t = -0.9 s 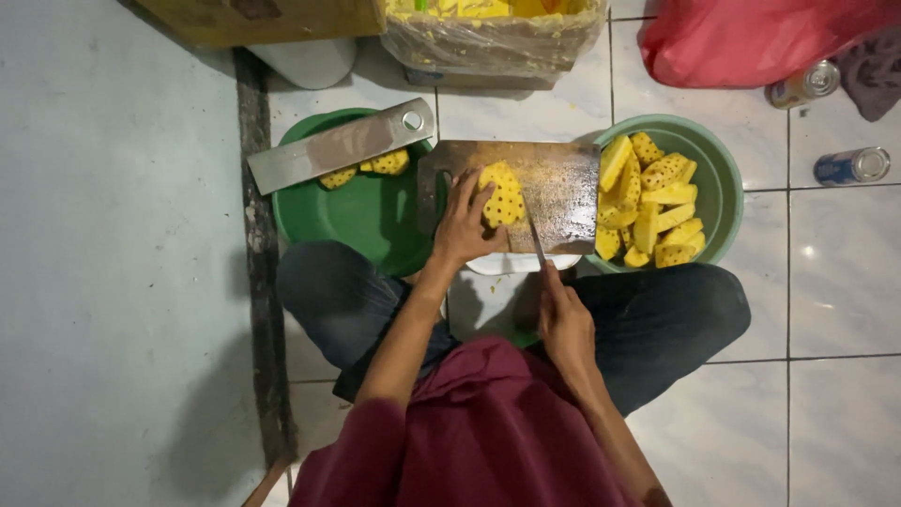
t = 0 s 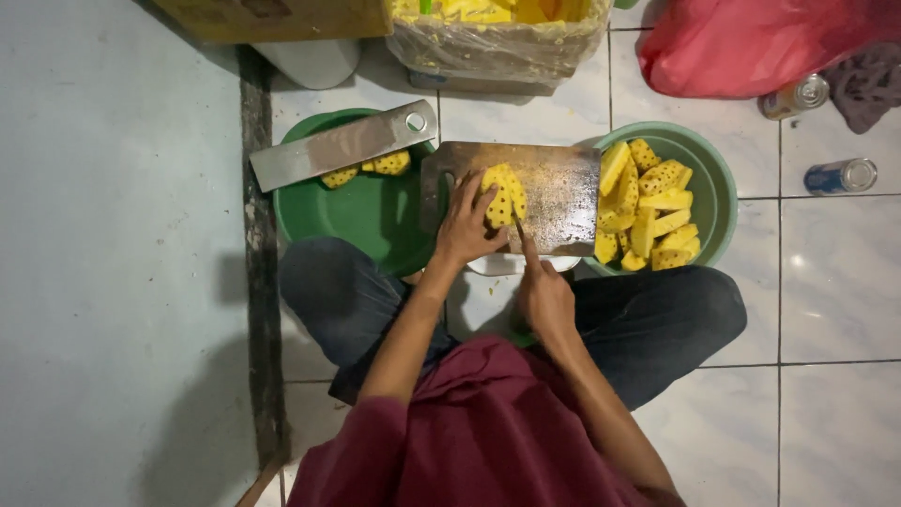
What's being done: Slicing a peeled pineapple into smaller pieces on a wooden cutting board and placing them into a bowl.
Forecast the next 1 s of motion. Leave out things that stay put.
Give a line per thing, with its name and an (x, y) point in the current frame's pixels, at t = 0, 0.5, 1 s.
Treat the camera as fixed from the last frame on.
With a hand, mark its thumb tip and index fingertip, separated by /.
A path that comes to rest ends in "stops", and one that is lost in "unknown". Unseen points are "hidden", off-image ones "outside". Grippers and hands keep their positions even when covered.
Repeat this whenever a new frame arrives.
kitchen knife: (522, 238) (538, 276) (522, 241)
right hand: (529, 275)/(527, 236) (549, 329)/(547, 296) (531, 294)/(530, 256)

